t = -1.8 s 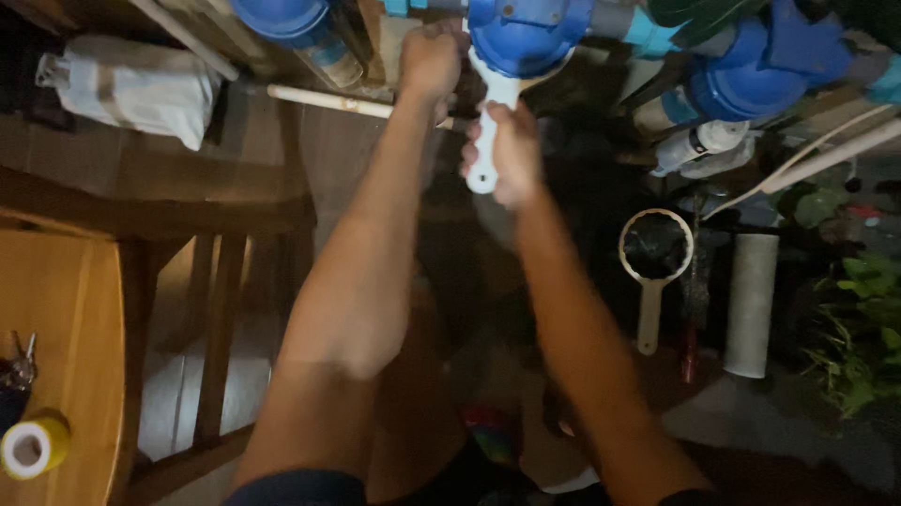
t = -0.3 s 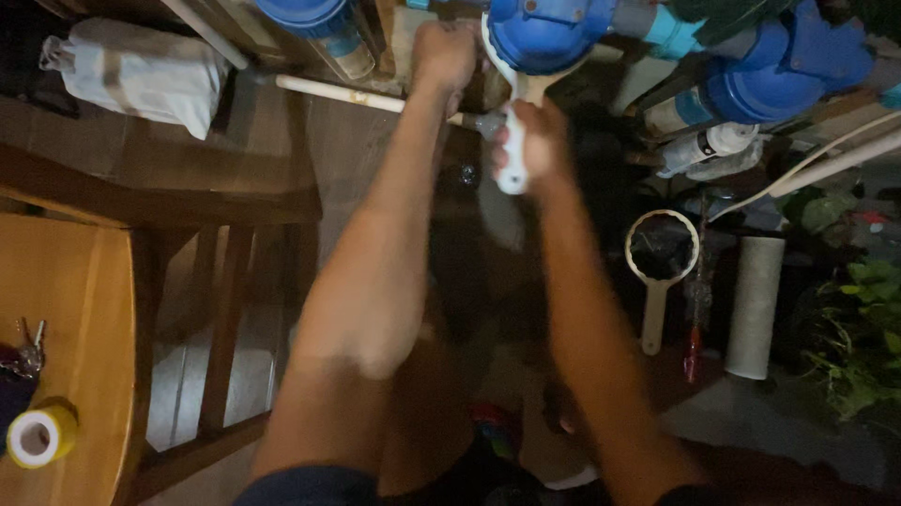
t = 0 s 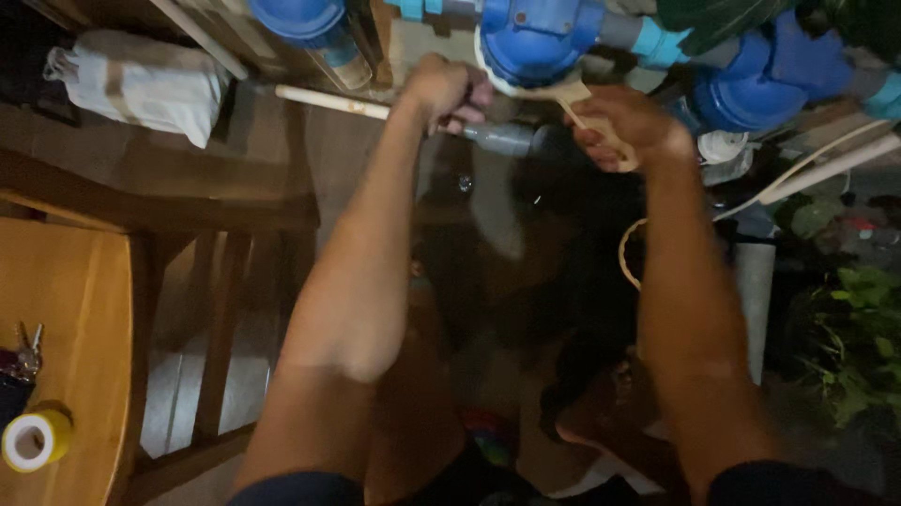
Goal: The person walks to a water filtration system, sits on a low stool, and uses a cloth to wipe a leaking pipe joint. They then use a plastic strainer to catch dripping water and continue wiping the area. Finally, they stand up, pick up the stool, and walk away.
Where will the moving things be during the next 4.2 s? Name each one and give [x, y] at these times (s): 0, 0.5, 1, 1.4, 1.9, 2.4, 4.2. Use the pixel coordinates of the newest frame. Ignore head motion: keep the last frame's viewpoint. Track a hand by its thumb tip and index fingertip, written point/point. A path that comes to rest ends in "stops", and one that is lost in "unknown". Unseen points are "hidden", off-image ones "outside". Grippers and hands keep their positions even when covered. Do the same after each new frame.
white plastic filter wrench: [566, 93] [491, 112] [496, 95] [509, 104] [544, 104] [486, 96] [520, 115]
left hand: [476, 75]/[488, 87] [461, 59]/[471, 52] [471, 39]/[481, 30] [471, 38]/[474, 45] [473, 64]/[479, 79] [464, 48]/[475, 42] [461, 15]/[476, 43]
right hand: [575, 107]/[572, 118] [479, 122]/[474, 119] [487, 101]/[481, 102] [499, 109]/[491, 115] [542, 125]/[537, 129] [474, 93]/[473, 82] [496, 140]/[536, 107]

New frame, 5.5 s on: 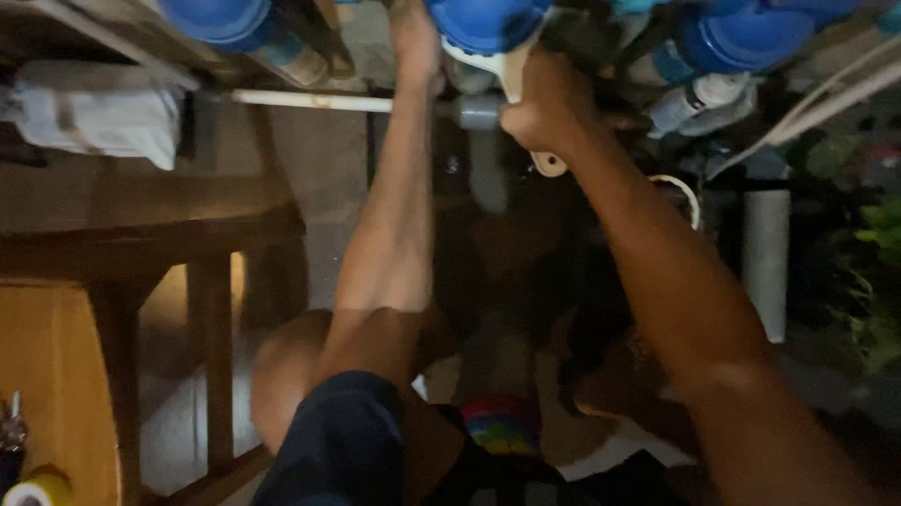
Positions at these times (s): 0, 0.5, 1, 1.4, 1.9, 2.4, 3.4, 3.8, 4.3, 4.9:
white plastic filter wrench: [507, 70] [514, 70] [496, 109] [490, 122] [500, 180] [667, 253] [656, 251] stops
dark blue cloth: [8, 467] hidden hidden hidden hidden hidden outside [535, 354] [489, 338] [531, 164]
left hand: outside outside [439, 54]/[433, 32] [437, 63]/[444, 47] [435, 85]/[424, 92] [551, 248]/[554, 242] outside [538, 442]/[540, 389] [419, 282]/[417, 281] [464, 202]/[456, 171]
right hand: [512, 114]/[531, 75] [506, 107]/[535, 61] [495, 135]/[505, 117] [496, 152]/[501, 129] [497, 204]/[514, 179] [641, 261]/[663, 262] [436, 338]/[411, 333] [552, 301]/[572, 269] [539, 311]/[571, 304] [580, 134]/[591, 120]

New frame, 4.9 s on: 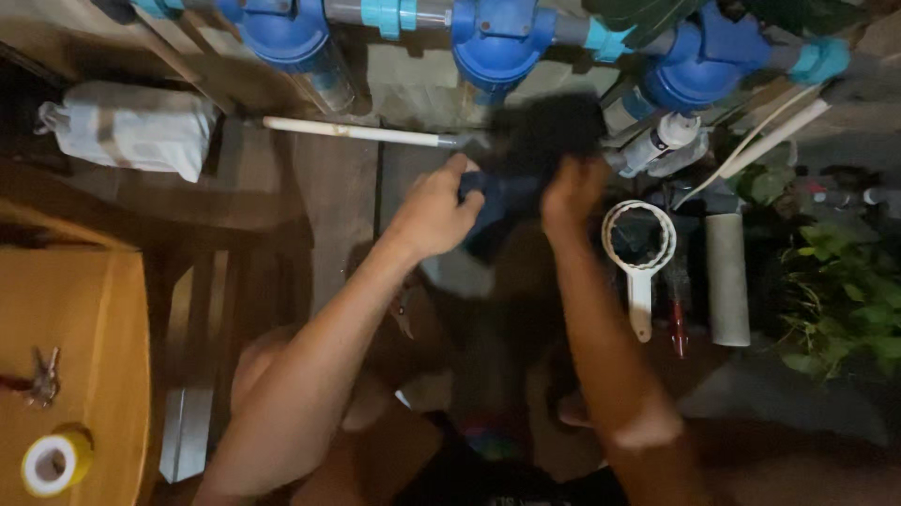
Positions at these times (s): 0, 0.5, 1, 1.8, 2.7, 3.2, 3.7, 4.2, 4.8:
dark blue cloth: [532, 169] [514, 113] [469, 130] [476, 175] [469, 133] [418, 205] [505, 155] [557, 174] [479, 176]
left hand: [478, 193]/[471, 169] [475, 175]/[461, 145] [407, 153]/[404, 138] [421, 198]/[426, 183] [428, 65]/[440, 62] [360, 214]/[361, 198] [500, 188]/[510, 173] [548, 220]/[553, 197] [477, 217]/[474, 210]
right hand: [570, 155]/[578, 145] [495, 139]/[496, 99] [499, 146]/[497, 129] [532, 181]/[537, 160] [497, 92]/[487, 96] [515, 199]/[503, 219] [516, 134]/[517, 120] [560, 165]/[563, 157] [501, 132]/[502, 119]

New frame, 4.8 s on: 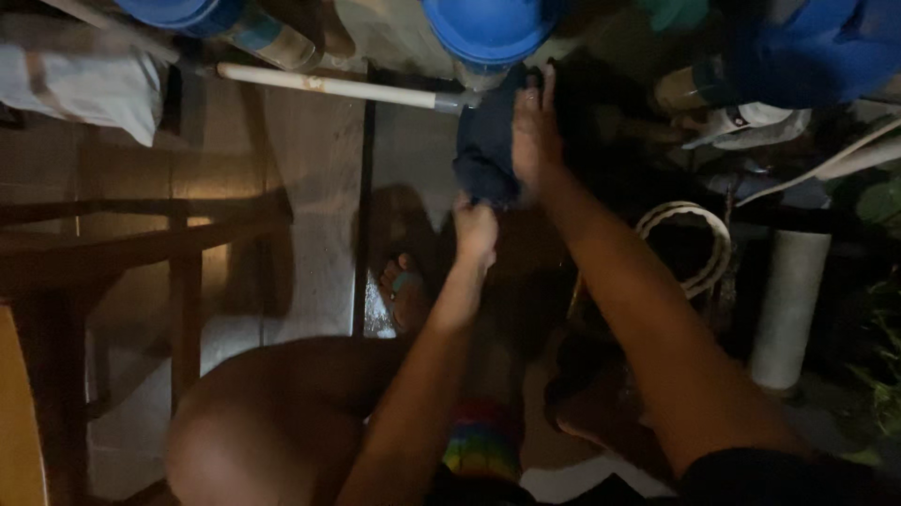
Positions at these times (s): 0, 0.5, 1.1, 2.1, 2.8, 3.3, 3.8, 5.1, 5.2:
dark blue cloth: [493, 143] [476, 148] [547, 148] [502, 86] [513, 67] [510, 45] outside [506, 89] [497, 100]
left hand: [488, 194]/[486, 182] [458, 190]/[472, 184] [527, 204]/[529, 192] [464, 54]/[467, 51] [493, 82]/[482, 54] [516, 52]/[497, 32] [523, 47]/[511, 15] [469, 61]/[476, 46] [464, 79]/[459, 65]
right hand: [524, 90]/[529, 66] [476, 117]/[475, 80] [578, 131]/[580, 105] [521, 97]/[551, 66] [527, 122]/[531, 80] [510, 110]/[498, 64] [489, 70]/[483, 7] [504, 82]/[499, 82] [495, 111]/[493, 114]

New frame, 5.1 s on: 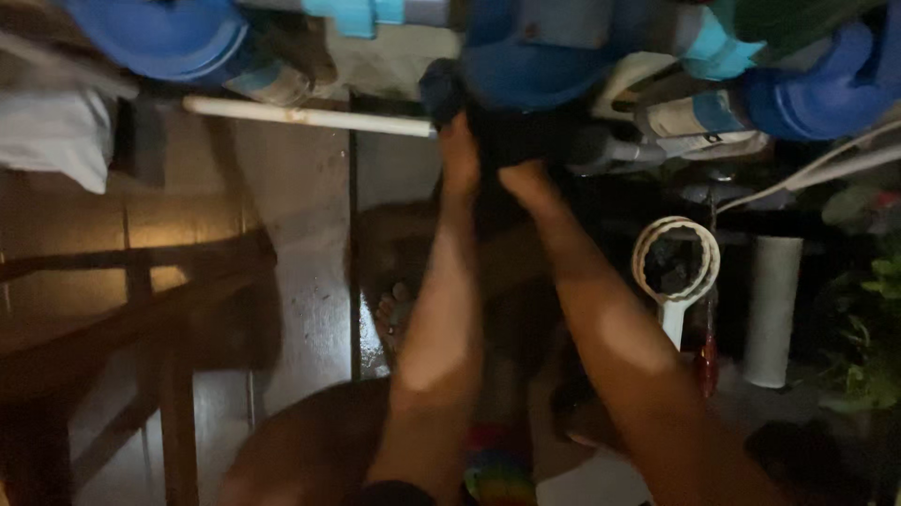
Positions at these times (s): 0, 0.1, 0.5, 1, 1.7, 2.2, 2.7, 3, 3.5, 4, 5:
dark blue cloth: [500, 129] [491, 140] [529, 171] [526, 152] [554, 147] [512, 154] [489, 131] [436, 100] [507, 205] [555, 300] [613, 400]
left hand: [463, 103]/[467, 87] [458, 121]/[450, 106] [456, 163]/[477, 173] [511, 172]/[530, 166] [540, 173]/[526, 154] [493, 159]/[528, 145] [454, 124]/[457, 117] [469, 98]/[474, 83] [489, 157]/[490, 158] [577, 255]/[567, 222] [643, 401]/[638, 356]
right hand: [501, 124]/[492, 122] [491, 152]/[486, 153] [568, 164]/[606, 137] [549, 177]/[555, 153] [555, 159]/[561, 135] [515, 161]/[509, 136] [528, 162]/[534, 157] [499, 134]/[503, 139] [508, 278]/[535, 250] [845, 200]/[871, 161] outside

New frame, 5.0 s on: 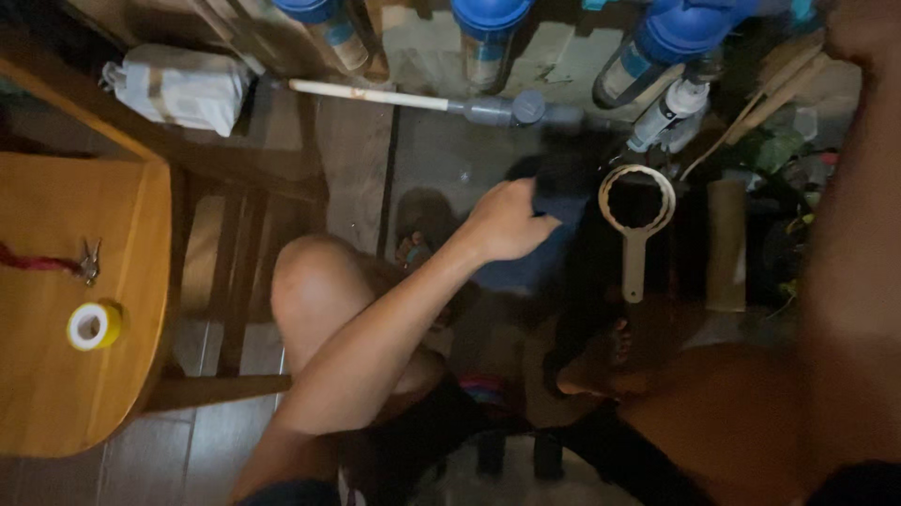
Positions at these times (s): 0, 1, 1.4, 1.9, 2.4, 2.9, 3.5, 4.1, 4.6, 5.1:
dark blue cloth: [542, 225] [628, 211] [622, 218] [648, 180] [584, 232] [583, 191] [573, 188] [610, 159] [632, 167] [564, 236]
left hand: [559, 218]/[559, 193] [561, 147]/[583, 138] [577, 171]/[582, 165] [529, 128]/[534, 143] [459, 200]/[460, 201] [437, 182]/[422, 111] [430, 155]/[427, 116] [423, 96]/[433, 104] [619, 257]/[646, 228] [471, 228]/[468, 217]
right hand: [777, 33]/outside [658, 195]/[686, 183] [714, 248]/[753, 241] [750, 214]/[794, 216] [747, 198]/[744, 196] [732, 205]/[745, 157] [741, 189]/[754, 155] [853, 106]/[830, 98] [676, 211]/[690, 167] [580, 192]/[615, 139]

